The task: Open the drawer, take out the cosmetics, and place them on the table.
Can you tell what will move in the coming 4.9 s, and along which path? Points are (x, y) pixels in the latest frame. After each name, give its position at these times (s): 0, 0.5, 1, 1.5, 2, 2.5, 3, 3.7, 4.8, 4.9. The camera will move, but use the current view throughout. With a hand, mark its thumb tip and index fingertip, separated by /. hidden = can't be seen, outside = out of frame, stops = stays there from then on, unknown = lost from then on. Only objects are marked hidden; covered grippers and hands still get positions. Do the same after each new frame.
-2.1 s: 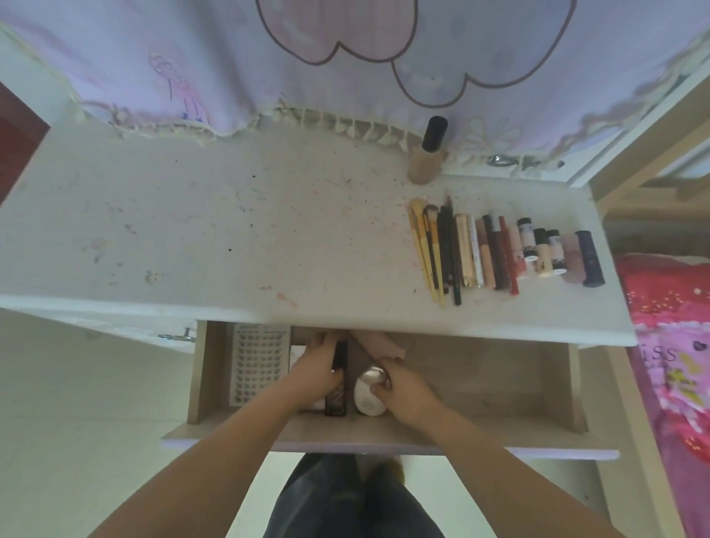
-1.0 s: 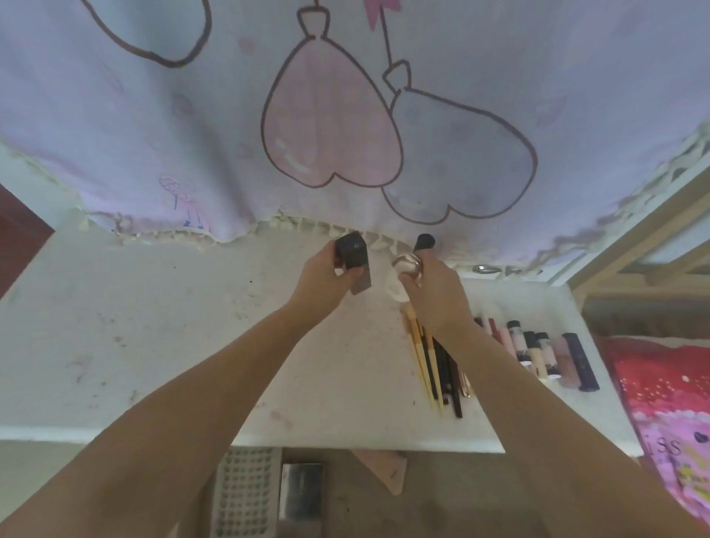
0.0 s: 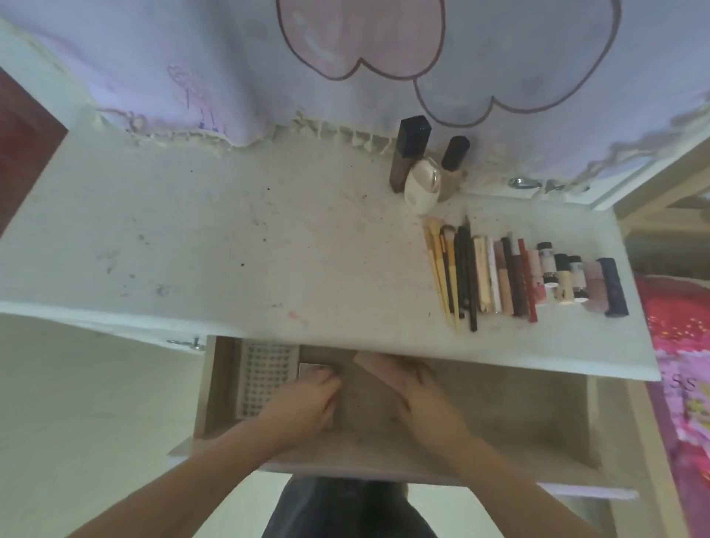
flat peach cosmetic tube: (383, 371) (380, 392) (410, 331) (393, 170) (397, 179) stops
silver rectangular makeup palette: (316, 383) (323, 401) (327, 338) (389, 254) (398, 258) stops
clear false eyelash tray: (266, 377) (266, 377) (266, 377) (266, 377) (266, 377) (270, 379) (283, 398) (314, 198) (337, 187) (337, 187)
left hand: (340, 394)/(349, 372) (317, 382)/(318, 362) (310, 314)/(316, 305) (372, 239)/(358, 236) (364, 256)/(346, 259) (245, 385)/(241, 366) (255, 389)/(249, 380) (287, 192)/(274, 173) (332, 281)/(338, 284) (349, 341)/(360, 354)
right hand: (397, 389)/(391, 358) (402, 397)/(400, 381) (421, 322)/(415, 303) (395, 140)/(401, 138) (401, 149)/(415, 143) (306, 383)/(310, 383) (312, 388)/(309, 386) (326, 216)/(332, 195) (388, 289)/(373, 286) (419, 355)/(403, 355)

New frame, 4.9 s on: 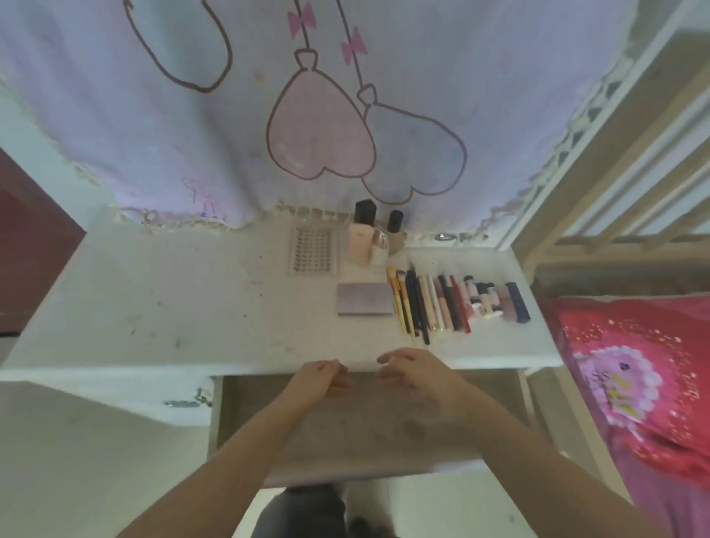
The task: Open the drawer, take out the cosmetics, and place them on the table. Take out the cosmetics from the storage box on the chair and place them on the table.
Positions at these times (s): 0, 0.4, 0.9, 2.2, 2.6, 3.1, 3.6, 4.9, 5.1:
wooden drawer with lilac front: (372, 427) (372, 427) (379, 417) (387, 393) (387, 393) (387, 393) (387, 393) hidden hidden
left hand: (335, 360)/(344, 371) (333, 466)/(337, 489) (303, 442)/(299, 443) (372, 305)/(373, 308) (488, 289)/(492, 269) outside/(496, 524) outside unknown
right hand: (387, 359)/(376, 361) (433, 470)/(434, 476) (459, 446)/(447, 451) (462, 308)/(462, 319) (521, 309)/(531, 284) outside outside unknown

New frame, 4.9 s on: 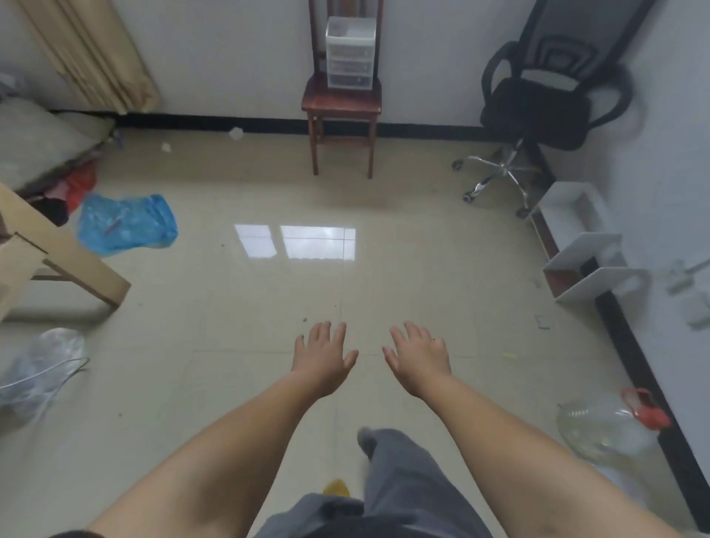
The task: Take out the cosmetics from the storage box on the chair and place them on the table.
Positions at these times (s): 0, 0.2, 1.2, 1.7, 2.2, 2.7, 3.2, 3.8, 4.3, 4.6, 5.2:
pink square blush compact: hidden hidden (336, 35) (336, 35) (336, 35) hidden hidden (330, 19) (298, 81) (320, 157) (281, 312)
small pale square compact: hidden hidden hidden (335, 34) (335, 34) hidden hidden (329, 16) (301, 77) (327, 152) (289, 303)
small round white-rimmed makeup pot: hidden hidden (337, 28) (337, 28) (337, 28) (337, 30) (349, 15) (344, 10) (295, 62) (301, 138) (238, 295)
left hand: (353, 346)/(340, 318) (363, 273)/(350, 254) (348, 80)/(339, 76) (344, 38)/(337, 38) (331, 28)/(332, 30) (333, 42)/(335, 38) (337, 36)/(337, 37) (334, 21)/(326, 16) (306, 80)/(296, 80) (329, 154)/(321, 157) (286, 300)/(278, 321)
right hand: (386, 343)/(394, 325) (386, 271)/(391, 258) (368, 78)/(372, 79) (366, 34)/(369, 36) (343, 24)/(343, 27) (337, 31)/(337, 32) (349, 18)/(350, 16) (348, 13)/(344, 11) (302, 62)/(290, 62) (308, 132)/(294, 137) (241, 281)/(228, 298)

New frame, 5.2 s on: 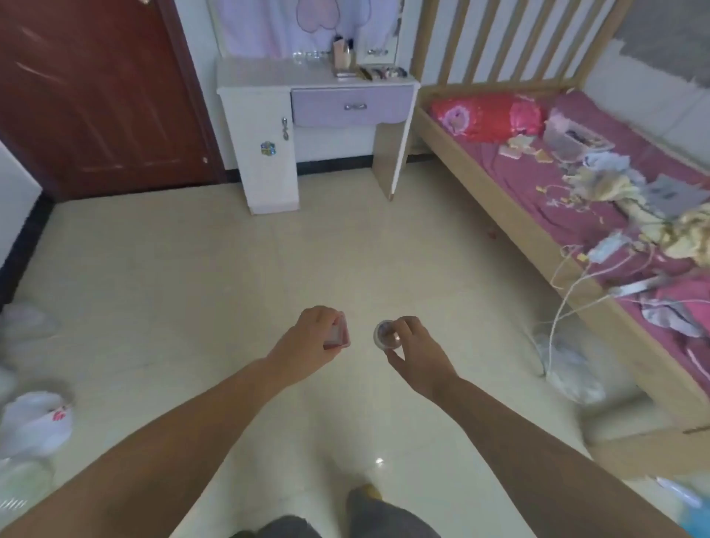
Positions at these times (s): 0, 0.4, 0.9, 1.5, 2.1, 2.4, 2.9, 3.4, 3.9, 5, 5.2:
pink square blush compact: (341, 331) (291, 225) (282, 139) (283, 81) (290, 59) (294, 63) (294, 63) (291, 63) hidden hidden hidden
small pale square compact: (334, 333) (287, 224) (277, 135) (280, 77) (287, 55) (288, 56) (290, 58) (278, 62) hidden hidden hidden
small round white-rimmed makeup pot: (387, 335) (319, 225) (305, 138) (304, 83) (303, 61) (301, 61) (300, 58) (301, 58) (301, 58) hidden hidden
left hand: (340, 341)/(336, 316) (292, 231)/(286, 215) (283, 141)/(280, 131) (285, 82)/(282, 76) (290, 59)/(288, 55) (294, 62)/(292, 58) (292, 60)/(290, 59) (277, 65)/(276, 63) (290, 49)/(290, 49) (310, 206)/(325, 217) (303, 249)/(319, 262)
right hand: (391, 346)/(391, 325) (324, 230)/(322, 218) (306, 139)/(306, 132) (304, 83)/(304, 79) (302, 58)/(303, 57) (301, 59)/(300, 58) (301, 64)/(299, 61) (302, 78)/(300, 74) (305, 51)/(308, 54) (290, 222)/(297, 241) (278, 262)/(281, 283)

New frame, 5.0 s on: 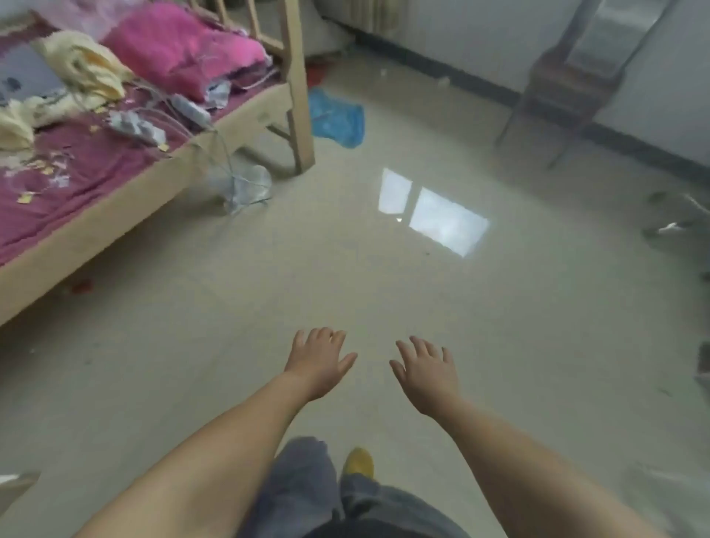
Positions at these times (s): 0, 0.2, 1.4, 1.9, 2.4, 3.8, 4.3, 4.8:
clear plastic organizer drawer: hidden (607, 30) (607, 30) (607, 30) (607, 30) (600, 50) (608, 30) (608, 30)
round pink compact: hidden hidden hidden hidden hidden (599, 25) (591, 36) (593, 43)
left hand: (354, 350)/(341, 334) (415, 305)/(405, 291) (603, 76)/(589, 79) (605, 17)/(596, 21) (601, 11)/(605, 5) (594, 17)/(597, 21) (589, 33)/(592, 33) (594, 37)/(599, 33)
right hand: (393, 358)/(399, 338) (449, 320)/(454, 309) (630, 91)/(630, 95) (630, 35)/(630, 41) (612, 29)/(609, 36) (592, 52)/(596, 52) (618, 33)/(613, 30) (606, 42)/(610, 38)

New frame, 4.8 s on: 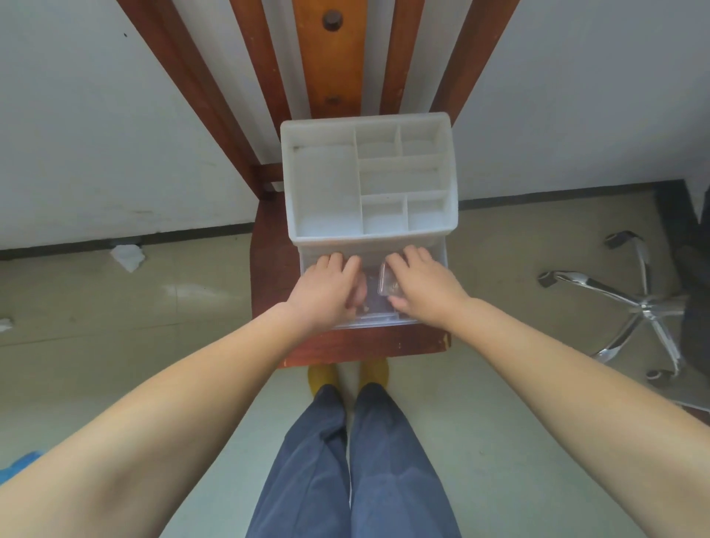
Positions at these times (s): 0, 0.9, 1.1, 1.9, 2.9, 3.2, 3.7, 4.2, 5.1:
clear plastic organizer drawer: (375, 284) (371, 248) (367, 248) hidden hidden hidden hidden hidden hidden
round pink compact: (357, 289) (345, 287) (337, 290) outside outside hidden hidden hidden hidden
clear square eyeshadow case: (390, 280) (403, 284) (387, 295) outside hidden hidden hidden hidden hidden
left hand: (355, 302)/(354, 264) (355, 304)/(334, 242) (346, 312)/(336, 254) outside unknown
right hand: (388, 296)/(387, 261) (393, 291)/(399, 237) (384, 305)/(389, 259) outside unknown

